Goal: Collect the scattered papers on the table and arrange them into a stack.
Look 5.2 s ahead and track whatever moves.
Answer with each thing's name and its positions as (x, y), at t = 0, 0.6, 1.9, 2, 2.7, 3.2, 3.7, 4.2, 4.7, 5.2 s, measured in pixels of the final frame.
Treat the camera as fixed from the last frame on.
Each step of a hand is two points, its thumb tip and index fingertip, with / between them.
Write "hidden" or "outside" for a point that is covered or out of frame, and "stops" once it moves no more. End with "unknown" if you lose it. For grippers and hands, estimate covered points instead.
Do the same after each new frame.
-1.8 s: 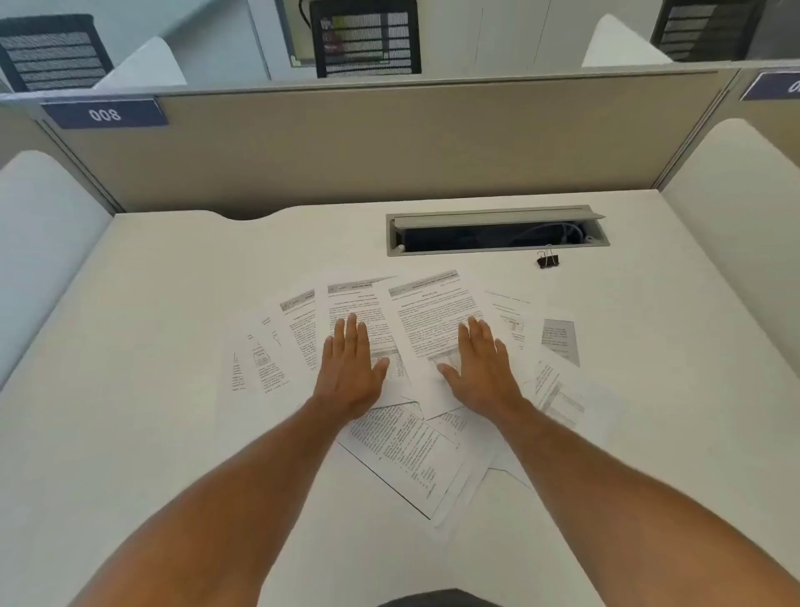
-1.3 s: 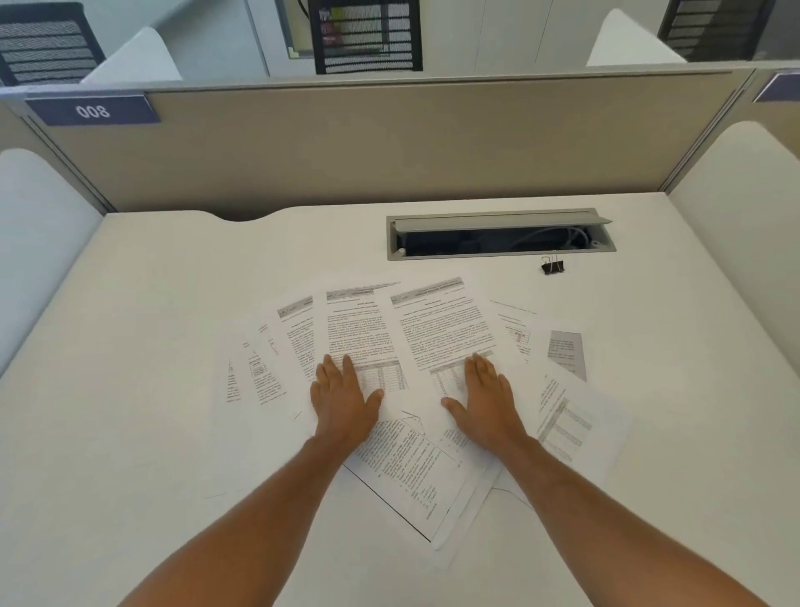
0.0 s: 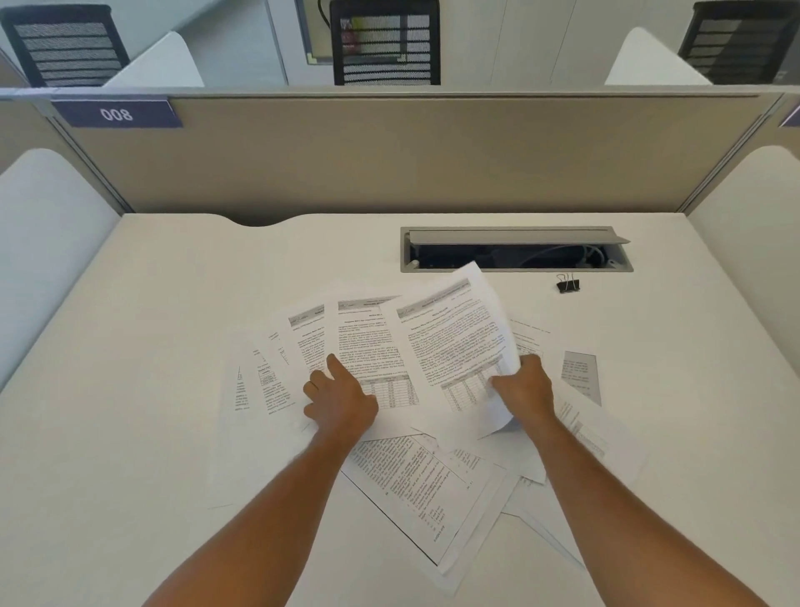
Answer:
printed paper sheet with header and table: (455, 354) (394, 401) (387, 405) (388, 404) (407, 413) (402, 396) (405, 365) (382, 381) stops
printed paper sheet with small table: (530, 340) (530, 340) (503, 369) (506, 362) (484, 389) hidden hidden hidden hidden hidden
printed paper sheet with header and table: (371, 357) (371, 357) (371, 357) (371, 357) (371, 357) (371, 357) (371, 357) (371, 357) (341, 305) (341, 308)
printed paper sheet with header: (309, 340) (309, 340) (309, 340) (309, 340) (309, 340) (309, 340) (309, 340) (304, 345) (306, 358) (310, 350)
left hand: (372, 399)/(330, 362) (364, 396)/(357, 379) (342, 396)/(340, 381) (345, 389)/(346, 378) (361, 380)/(368, 376) (350, 369)/(346, 366) (317, 373)/(293, 361) (302, 375)/(278, 358) (298, 372)/(285, 358) (312, 370)/(304, 363)
right hand: (492, 381)/(514, 367) (443, 396)/(451, 393) (531, 380)/(543, 363) (536, 366)/(532, 353) (490, 403)/(481, 392) (468, 373)/(452, 378) (448, 354)/(452, 355) (435, 369)/(439, 356) (431, 370)/(436, 343) (428, 372)/(444, 336)

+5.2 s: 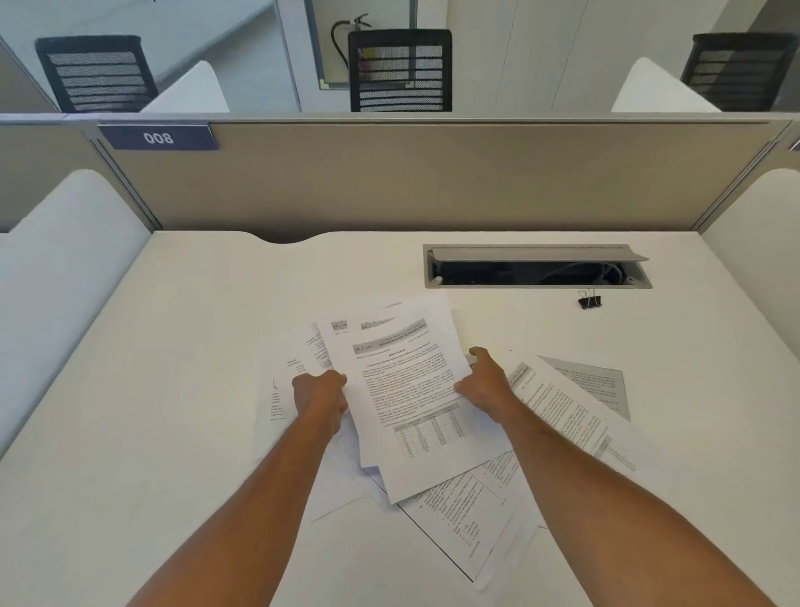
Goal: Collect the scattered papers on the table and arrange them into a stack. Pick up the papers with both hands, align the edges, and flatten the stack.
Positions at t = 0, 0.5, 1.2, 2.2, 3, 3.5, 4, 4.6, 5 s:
printed paper sheet with header and table: (418, 398) (430, 377) (411, 393) (401, 394) (402, 386) (419, 376) (423, 361) (432, 361) (439, 374)
printed paper sheet: (319, 354) (319, 354) (319, 354) (324, 355) (329, 330) hidden hidden hidden hidden
left hand: (345, 384)/(337, 377) (353, 402)/(355, 387) (370, 405)/(372, 390) (331, 384)/(317, 371) (358, 392)/(358, 372) (376, 385)/(378, 363) (383, 372)/(362, 351) (393, 379)/(369, 358) (378, 313)/(361, 317)
right hand: (458, 386)/(472, 350) (475, 372)/(473, 364) (456, 384)/(457, 392) (448, 383)/(454, 367) (434, 359)/(446, 359) (467, 357)/(463, 344) (469, 368)/(480, 341) (477, 372)/(483, 346) (482, 357)/(487, 334)

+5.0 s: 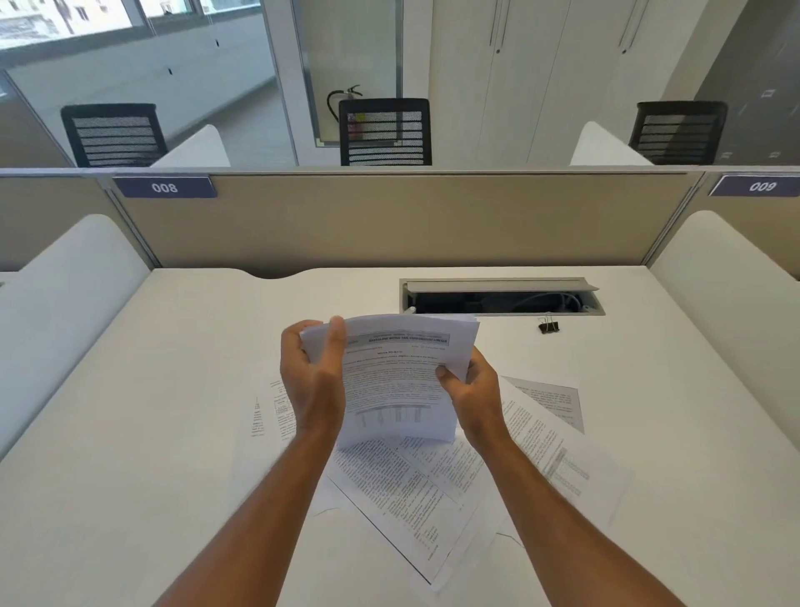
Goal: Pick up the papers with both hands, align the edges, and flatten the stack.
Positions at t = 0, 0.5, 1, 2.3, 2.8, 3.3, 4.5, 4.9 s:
printed paper sheet with header and table: (394, 379) (390, 378) (391, 374) (330, 373) (307, 417) (318, 437) (372, 443) (393, 438)
printed sheets with dense text: (406, 498) (406, 498) (406, 498) (406, 498) (410, 486) (399, 504) (431, 399) hidden
left hand: (336, 322)/(325, 328) (314, 320)/(316, 321) (354, 368)/(334, 352) (290, 388)/(290, 377) (270, 431)/(264, 422) (277, 446)/(274, 437) (325, 431)/(328, 420) (345, 417)/(347, 403)
right hand: (435, 367)/(440, 347) (435, 369)/(436, 351) (432, 369)/(431, 349) (445, 445)/(475, 414) (445, 467)/(466, 437) (419, 486)/(455, 440) (447, 438)/(441, 423) (458, 407)/(444, 409)

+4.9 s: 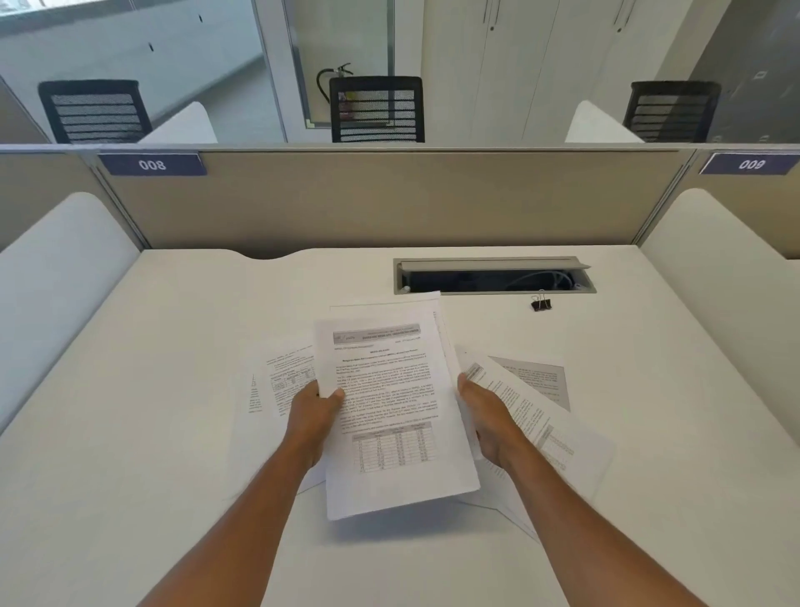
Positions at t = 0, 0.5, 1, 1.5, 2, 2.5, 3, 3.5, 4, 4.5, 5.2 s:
printed paper sheet with header and table: (390, 411) (394, 340) (395, 351) (422, 333) (387, 368) (360, 403) (343, 412) (333, 424) (339, 424) (347, 417) (346, 376)
printed sheets with small table: (278, 398) (278, 398) (278, 398) (278, 398) (281, 386) (256, 393) (235, 409) (228, 412) (237, 399) hidden hidden
left hand: (342, 391)/(344, 378) (345, 345)/(335, 329) (353, 358)/(341, 338) (311, 406)/(266, 411) (312, 425)/(262, 399) (297, 415)/(238, 389) (264, 416)/(240, 416) (264, 411)/(269, 416) (274, 401)/(287, 415) (290, 407)/(302, 410) (299, 404)/(306, 373)
right hand: (453, 379)/(440, 382) (442, 352)/(454, 326) (433, 359)/(437, 334) (462, 348)/(459, 337) (429, 370)/(422, 358) (396, 382)/(400, 382) (388, 394)/(391, 390) (376, 412)/(380, 404) (380, 420)/(375, 416) (393, 399)/(397, 411) (398, 365)/(389, 357)

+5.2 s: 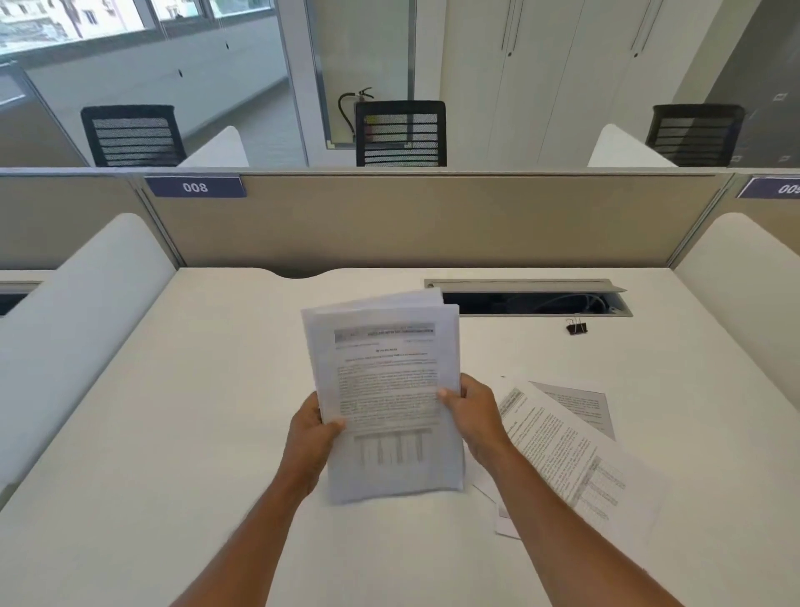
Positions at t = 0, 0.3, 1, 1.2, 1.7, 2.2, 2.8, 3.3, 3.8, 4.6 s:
printed paper sheet with header and table: (390, 400) (388, 369) (391, 382) (390, 382) (391, 377) (367, 382) (390, 409) (395, 422) (390, 420) (420, 421)
printed sheets with header and table: (565, 466) (565, 466) (565, 466) (565, 466) (565, 466) (557, 460) (510, 436) (492, 435) (485, 432) (491, 387)
gray printed paper sheet: (582, 407) (582, 407) (582, 407) (582, 407) (582, 407) (582, 407) (546, 393) (517, 384) (523, 388) (523, 388)
left hand: (343, 428)/(350, 396) (341, 393)/(334, 371) (317, 309)/(317, 325) (318, 304)/(320, 321) (346, 404)/(355, 398) (334, 411)/(336, 401) (360, 433)/(358, 422) (362, 443)/(358, 432) (360, 442)/(355, 432) (384, 435)/(384, 424)
right hand: (441, 390)/(433, 382) (438, 378)/(436, 364) (431, 375)/(435, 355) (430, 374)/(432, 354) (436, 382)/(433, 369) (497, 444)/(533, 428) (491, 429)/(495, 414) (501, 444)/(534, 415) (502, 449)/(535, 418) (516, 398)/(510, 393)

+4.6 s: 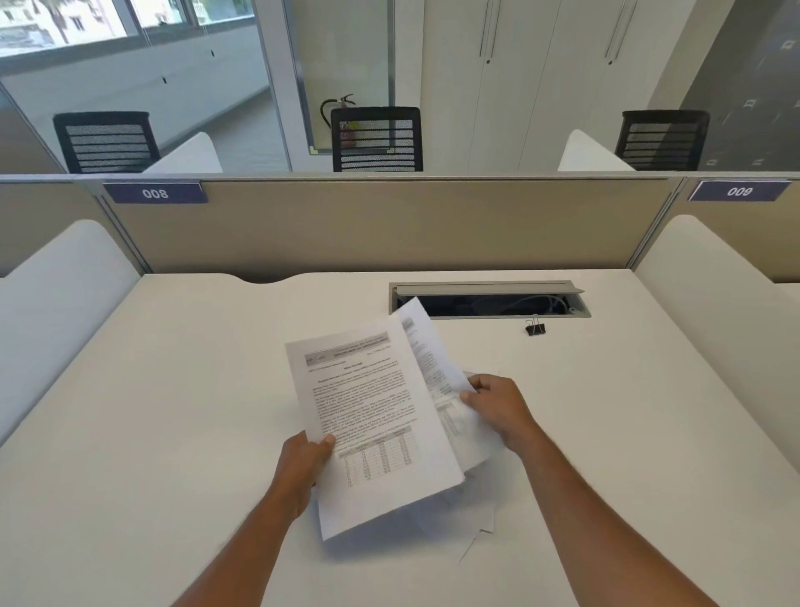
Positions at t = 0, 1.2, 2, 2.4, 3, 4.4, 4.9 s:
printed paper sheet with header and table: (370, 423) (338, 443) (345, 417) (340, 441) (345, 443) (330, 417) (378, 433)
printed sheets with header and table: (440, 388) (428, 426) (446, 420) (440, 419) (438, 416) (424, 424) hidden
left hand: (332, 438)/(333, 427) (299, 456)/(300, 446) (313, 439)/(309, 427) (302, 456)/(304, 439) (305, 458)/(307, 442) (299, 446)/(297, 424) (336, 435)/(333, 425)
right hand: (463, 399)/(457, 394) (450, 455)/(474, 429) (462, 447)/(485, 442) (456, 456)/(480, 438) (449, 453)/(483, 424) (458, 441)/(452, 427) (437, 437)/(433, 424)

